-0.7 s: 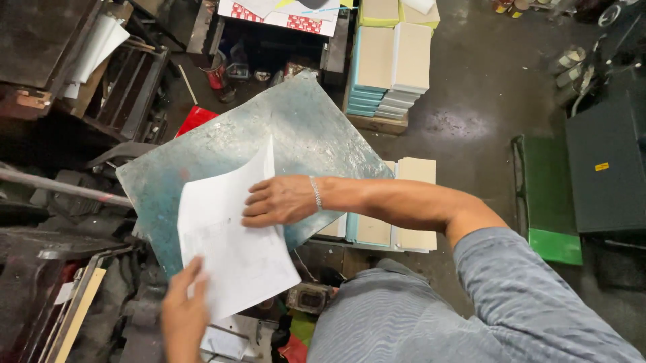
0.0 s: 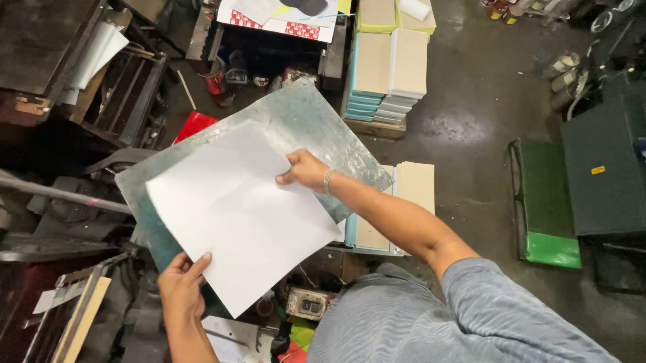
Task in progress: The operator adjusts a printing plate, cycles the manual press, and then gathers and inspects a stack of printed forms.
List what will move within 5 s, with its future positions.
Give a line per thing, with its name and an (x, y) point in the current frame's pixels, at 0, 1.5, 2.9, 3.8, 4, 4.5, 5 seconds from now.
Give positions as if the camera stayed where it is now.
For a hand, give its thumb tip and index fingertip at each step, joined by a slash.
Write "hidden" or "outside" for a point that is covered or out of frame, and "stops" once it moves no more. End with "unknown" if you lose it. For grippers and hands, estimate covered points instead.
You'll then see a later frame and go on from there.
stack of white paper sheets: (240, 214) (222, 224) (245, 258) (247, 260) (245, 264) (239, 264) (238, 261)
left hand: (205, 256)/(194, 246) (203, 261)/(186, 258) (210, 270)/(203, 255) (205, 274)/(193, 260) (202, 278)/(190, 262) (196, 285)/(182, 271) (196, 286)/(179, 270)
right hand: (278, 181)/(275, 173) (281, 196)/(278, 176) (284, 209)/(254, 195) (244, 221)/(245, 185) (245, 201)/(244, 173) (240, 191)/(245, 156) (277, 216)/(273, 199)

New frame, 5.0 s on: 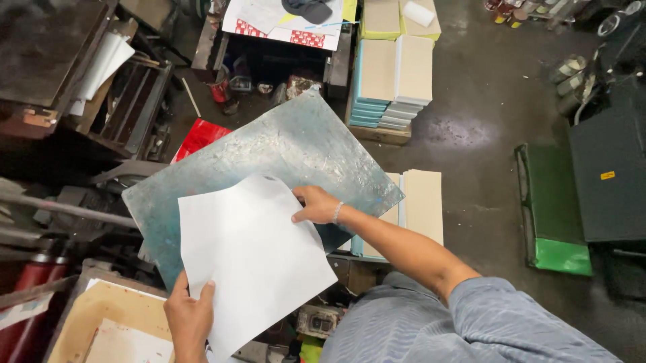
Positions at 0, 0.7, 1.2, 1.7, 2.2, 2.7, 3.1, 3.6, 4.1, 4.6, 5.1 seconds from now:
stack of white paper sheets: (254, 260) (266, 256) (270, 256) (262, 252) (269, 235) (209, 223) (217, 223) (226, 243) (223, 244) (257, 247) (273, 242)
left hand: (212, 280)/(198, 264) (234, 216)/(204, 199) (224, 221)/(194, 204) (198, 228)/(191, 214) (229, 246)/(221, 248) (188, 276)/(174, 265) (203, 261)/(182, 255) (209, 278)/(186, 271) (216, 277)/(203, 274) (218, 270)/(210, 265) (236, 258)/(234, 250)
right hand: (295, 219)/(292, 203) (294, 218)/(291, 201) (298, 215)/(295, 199) (299, 211)/(297, 196) (301, 189)/(310, 187) (295, 195)/(290, 172) (277, 203)/(272, 181) (283, 214)/(279, 193) (284, 211)/(279, 196) (294, 215)/(273, 195) (304, 202)/(288, 193)

